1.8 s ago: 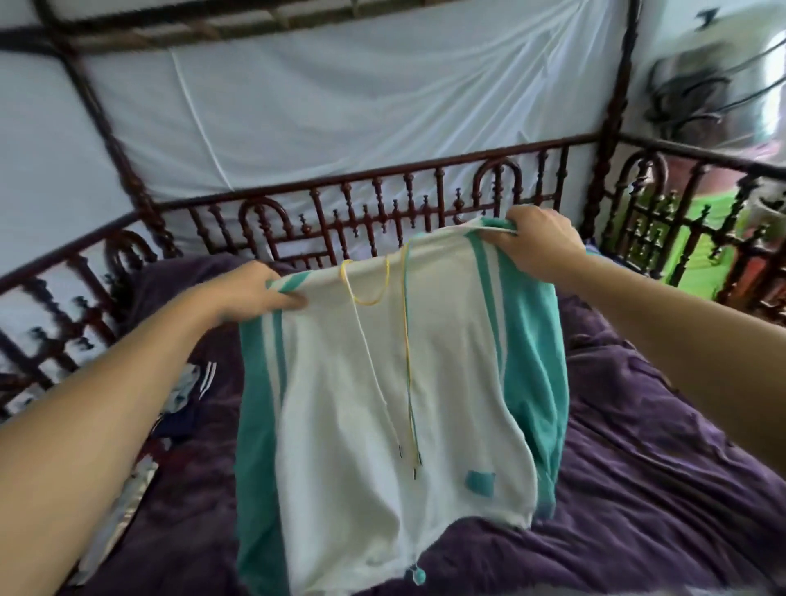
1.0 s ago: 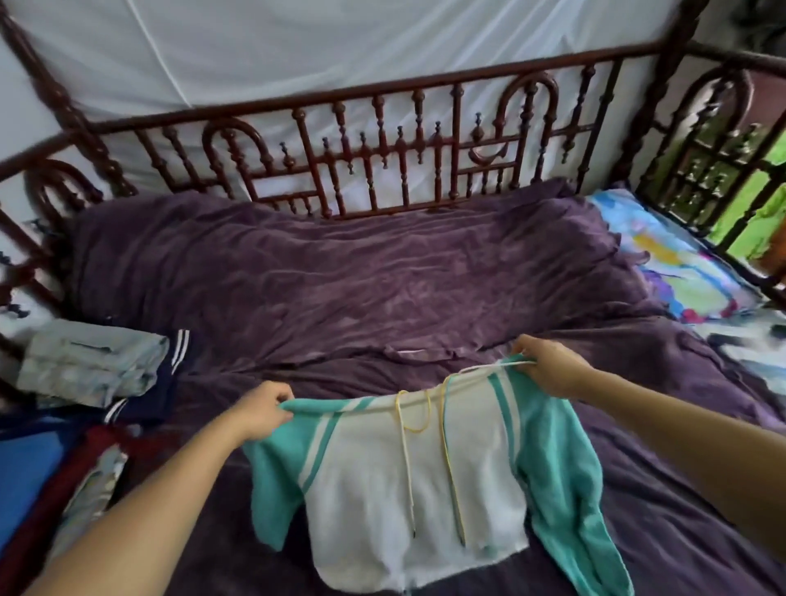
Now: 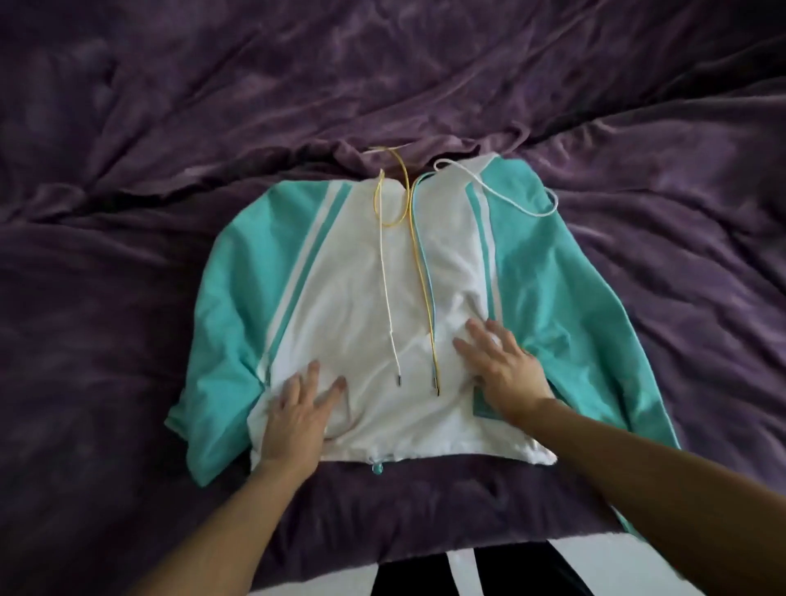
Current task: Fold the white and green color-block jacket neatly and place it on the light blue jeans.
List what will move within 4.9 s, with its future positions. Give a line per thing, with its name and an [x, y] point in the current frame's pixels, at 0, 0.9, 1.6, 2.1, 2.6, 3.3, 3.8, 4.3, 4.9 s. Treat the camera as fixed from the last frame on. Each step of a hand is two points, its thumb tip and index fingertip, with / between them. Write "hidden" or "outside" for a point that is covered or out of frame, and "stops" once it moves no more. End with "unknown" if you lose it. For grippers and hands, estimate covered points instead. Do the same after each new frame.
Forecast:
white and green color-block jacket: [399, 320] [427, 344] [400, 373] [397, 384] [368, 352] [360, 370] [365, 353] [351, 372] [368, 369]
left hand: [319, 454]/[336, 385] [417, 236]/[421, 204] [433, 291]/[470, 265] [483, 310]/[481, 273] [246, 350]/[204, 325] [263, 372]/[253, 399] [240, 487]/[238, 464] [163, 585]/[154, 578] [167, 583]/[130, 555]
right hand: [491, 386]/[462, 346] [568, 320]/[609, 291] [504, 480]/[486, 438] [548, 584]/[549, 548] [420, 339]/[419, 288] [440, 377]/[442, 361] [298, 386]/[292, 336] [278, 455]/[261, 409] [282, 463]/[255, 421]

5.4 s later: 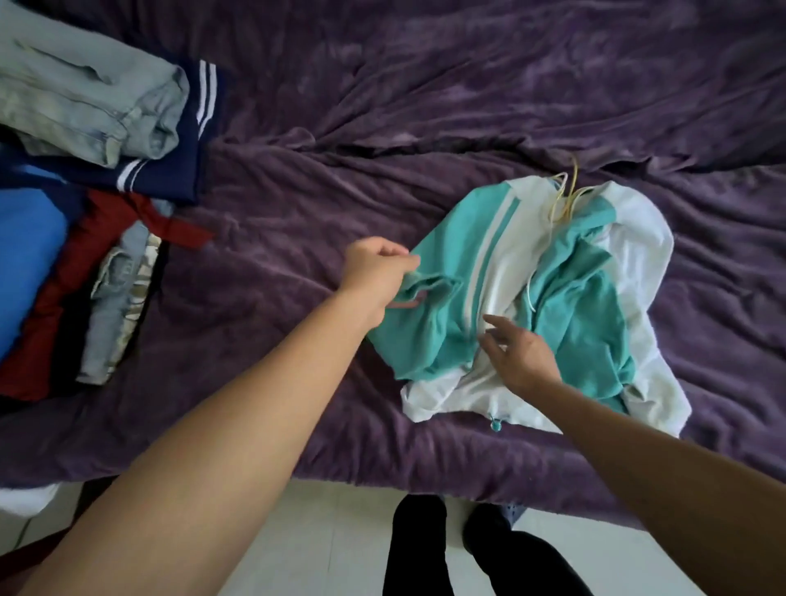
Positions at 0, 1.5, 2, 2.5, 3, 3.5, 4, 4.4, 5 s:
white and green color-block jacket: [534, 301] [588, 311] [594, 324] [595, 338] [605, 340] [637, 255] [585, 276] [591, 271] [599, 337]
left hand: [421, 259]/[413, 255] [517, 392]/[467, 337] [504, 413]/[488, 406] [612, 541]/[624, 511] [543, 418]/[527, 396] [610, 175]/[580, 167] [566, 242]/[547, 226] [590, 222]/[551, 172] [561, 305]/[555, 269]
right hand: [480, 334]/[483, 316] [600, 350]/[589, 324] [643, 419]/[650, 424] [681, 475]/[683, 487] [659, 468]/[670, 456] [754, 187]/[729, 195] [604, 265]/[612, 243] [611, 240]/[650, 203] [626, 313]/[630, 266]

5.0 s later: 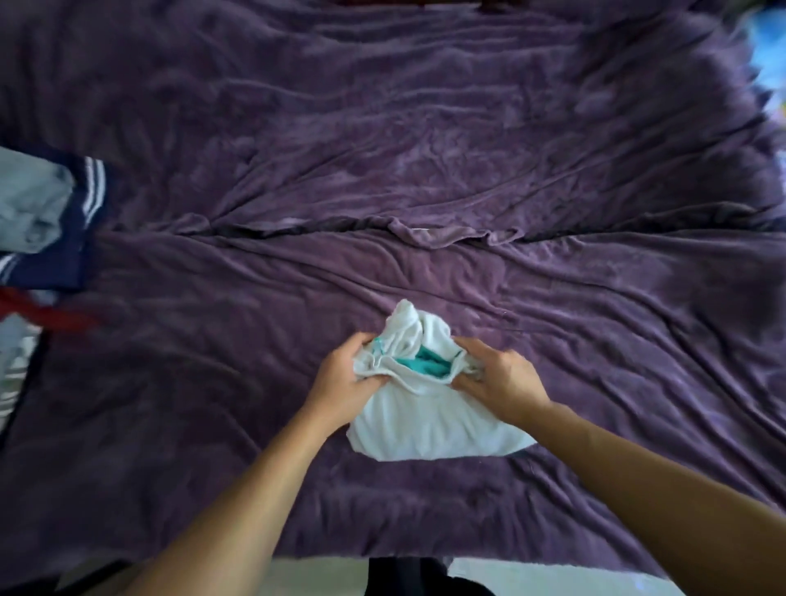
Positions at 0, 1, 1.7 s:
white and green color-block jacket: [427, 399] outside outside
left hand: [393, 376]/[386, 345] outside outside
right hand: [449, 375]/[452, 334] outside outside

